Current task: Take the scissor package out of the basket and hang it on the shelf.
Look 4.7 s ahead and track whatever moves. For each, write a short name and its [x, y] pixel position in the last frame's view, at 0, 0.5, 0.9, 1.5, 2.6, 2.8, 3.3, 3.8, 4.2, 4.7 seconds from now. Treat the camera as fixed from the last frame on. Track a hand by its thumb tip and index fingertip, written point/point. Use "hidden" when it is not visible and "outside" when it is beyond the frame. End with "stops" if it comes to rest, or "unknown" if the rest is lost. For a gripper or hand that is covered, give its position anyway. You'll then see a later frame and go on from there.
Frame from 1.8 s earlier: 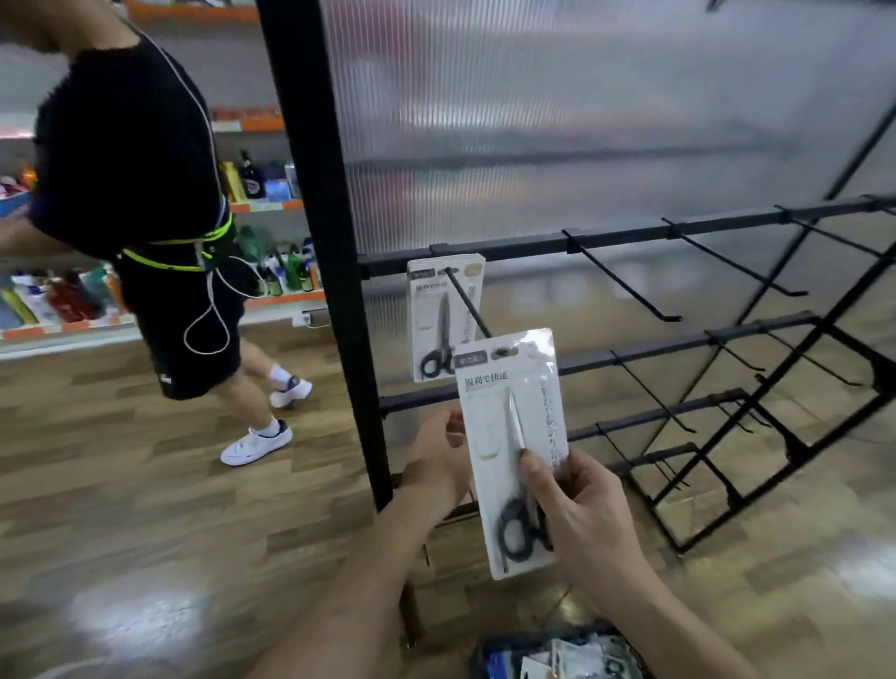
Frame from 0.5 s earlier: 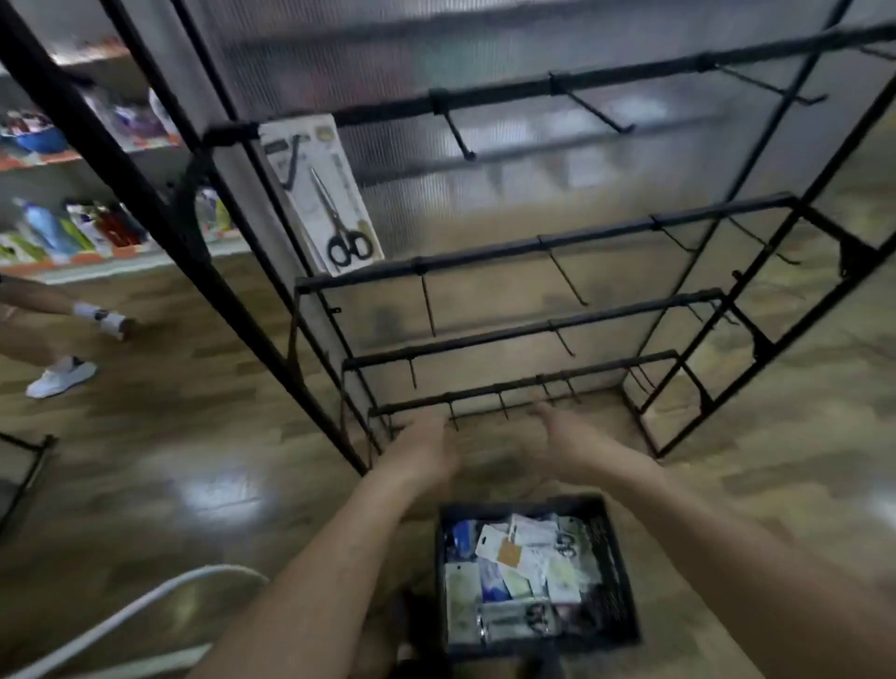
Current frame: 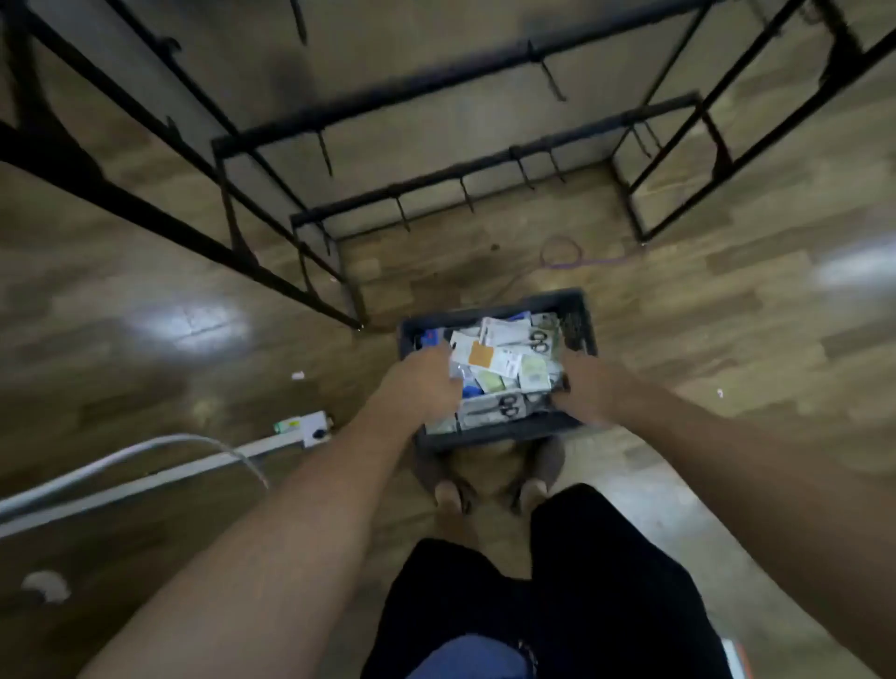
white scissors package: [493, 409] [493, 409] [493, 411] [495, 412] [484, 379] [479, 386] [469, 394] [450, 403] [481, 402] [294, 248]
white scissors package: [515, 336] [515, 336] [515, 336] [515, 336] [513, 351] [513, 371] [523, 396] [523, 395] [576, 408] [529, 233]
left hand: [457, 377]/[448, 360] [466, 407]/[460, 396] [470, 412]/[472, 408] [481, 410]/[475, 413] [485, 393]/[482, 386] [472, 401]/[476, 389] [467, 403]/[467, 398] [448, 407]/[448, 401] [470, 403]/[473, 390] [295, 259]/[299, 240]
right hand: [553, 392]/[553, 368] [523, 402]/[528, 394] [516, 395]/[518, 392] [528, 404]/[524, 401] [523, 373]/[534, 361] [520, 395]/[527, 382] [516, 399]/[522, 399] [517, 405]/[514, 401] [576, 409]/[575, 411] [508, 272]/[516, 251]

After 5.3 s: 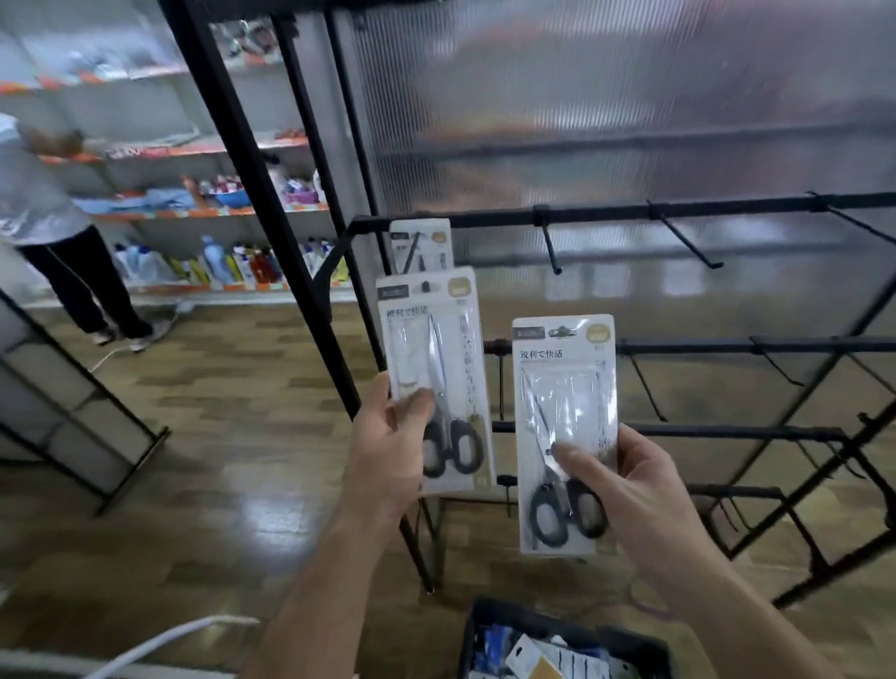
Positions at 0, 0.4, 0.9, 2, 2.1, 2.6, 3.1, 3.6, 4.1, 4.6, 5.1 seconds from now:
white scissors package: [435, 381] [378, 354] [295, 340] [322, 269] [326, 261] [320, 238] [204, 234] [204, 234] [204, 234] hidden hidden
white scissors package: [566, 434] [542, 426] [500, 413] [446, 385] [437, 384] [403, 363] [416, 353] [416, 334] [430, 284] [423, 281] [423, 281]
left hand: [427, 388]/[434, 375] [401, 365]/[403, 358] [384, 350]/[390, 349] [401, 310]/[410, 332] [401, 302]/[414, 324] [406, 292]/[384, 307] [373, 329]/[386, 327] [356, 325]/[368, 325] [362, 331]/[371, 328] [433, 381]/[429, 356] [584, 539]/[566, 487]
right hand: [562, 446]/[560, 437] [539, 433]/[539, 413] [487, 409]/[489, 398] [436, 386]/[448, 367] [425, 384]/[441, 367] [404, 347]/[412, 351] [407, 344]/[418, 356] [414, 317]/[416, 357] [418, 280]/[451, 306] [465, 384]/[485, 343] [666, 580]/[676, 520]

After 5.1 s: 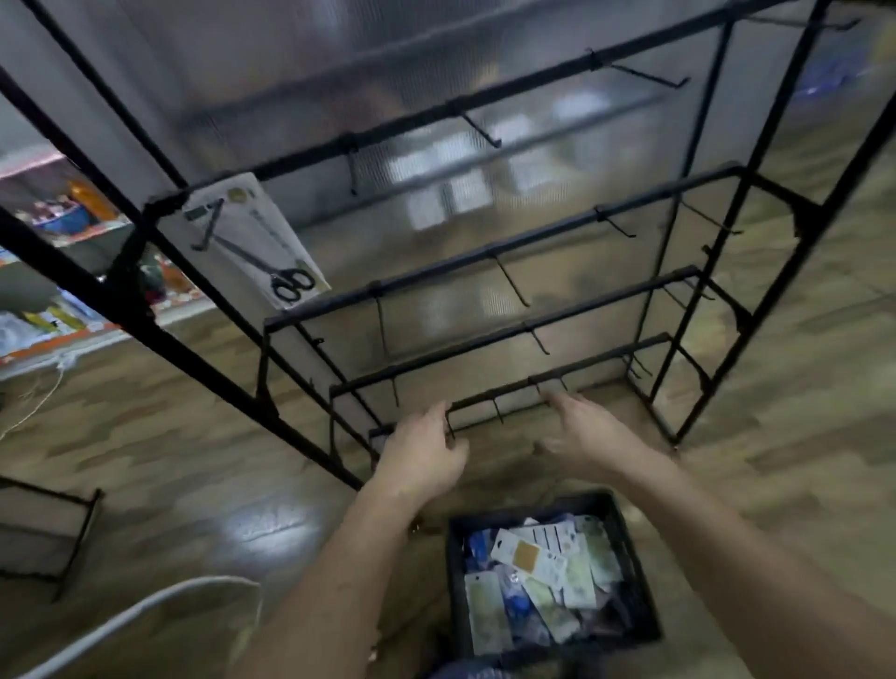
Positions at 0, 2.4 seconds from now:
white and orange scissors package: [549, 536] [519, 559]
left hand: [465, 435]/[446, 398] [522, 564]/[505, 551]
right hand: [538, 442]/[543, 390] [547, 564]/[533, 556]

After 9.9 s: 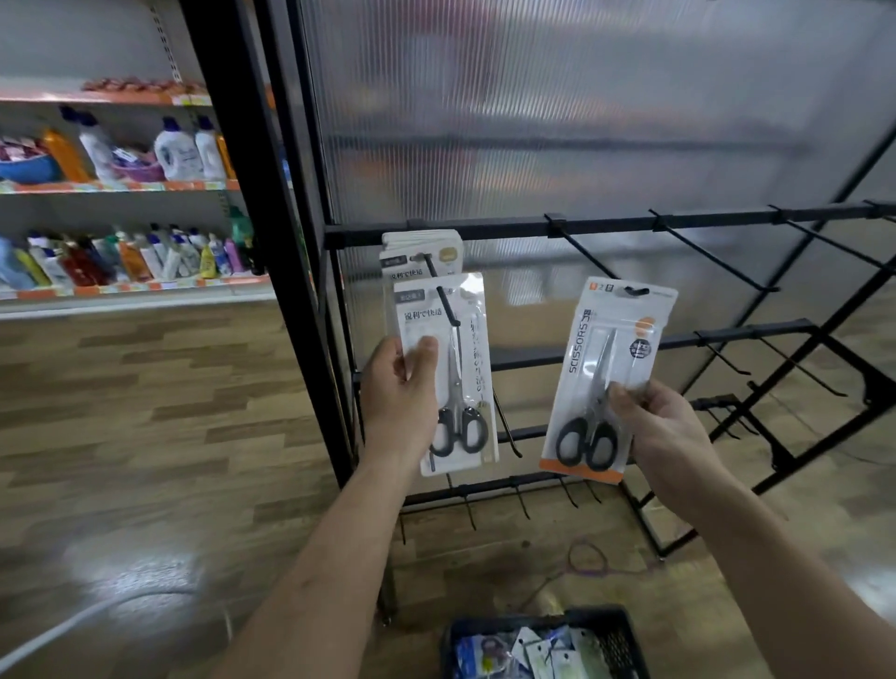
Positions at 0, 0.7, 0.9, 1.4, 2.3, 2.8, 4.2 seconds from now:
white scissors package with brown back label: [447, 372] [428, 316] [425, 317] [409, 315] stops
white and orange scissors package: [606, 379] [619, 389] [615, 371] [593, 395] [542, 299] [502, 293] [502, 293]
left hand: [429, 334]/[431, 348] [416, 327]/[392, 331] [422, 363]/[395, 350] [513, 417]/[484, 398] [521, 402]/[500, 365] [619, 466]/[583, 421] outside/[563, 675]
right hand: [609, 383]/[602, 395] [619, 391]/[604, 397] [621, 379]/[604, 387] [652, 399]/[634, 420] [563, 285]/[565, 315] [721, 439]/[707, 371] outside

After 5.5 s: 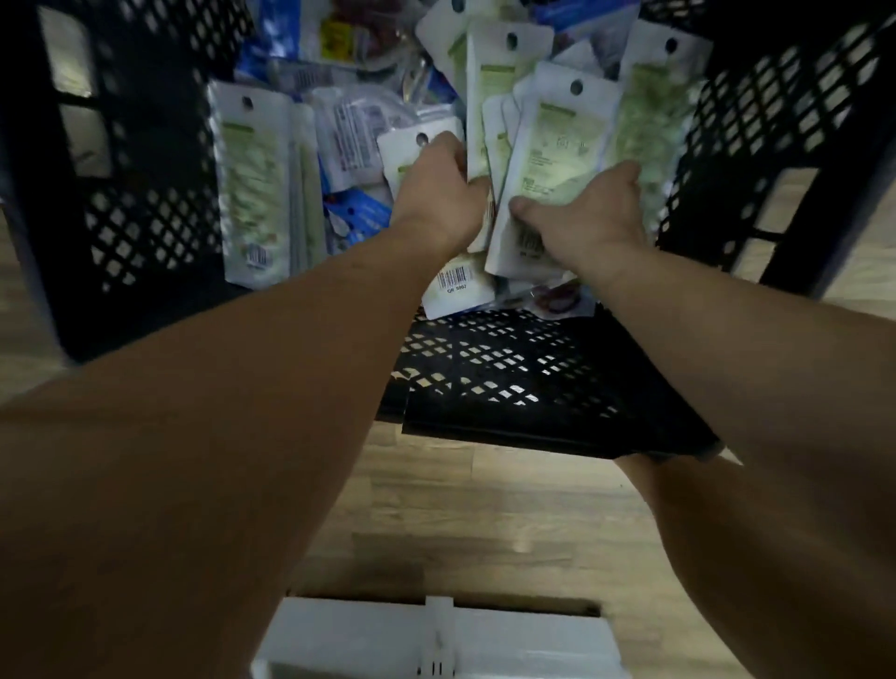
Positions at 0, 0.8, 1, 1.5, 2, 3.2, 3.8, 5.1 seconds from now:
green scissors package: [501, 77] [547, 190] [558, 225] hidden hidden hidden hidden hidden
green scissors package: [552, 168] [561, 187] [589, 222] hidden hidden hidden hidden hidden
left hand: [481, 176]/[468, 169] [564, 168]/[556, 200] [583, 171]/[583, 228] unknown
right hand: [515, 199]/[602, 177] [558, 149]/[533, 202] [570, 201]/[540, 235] unknown

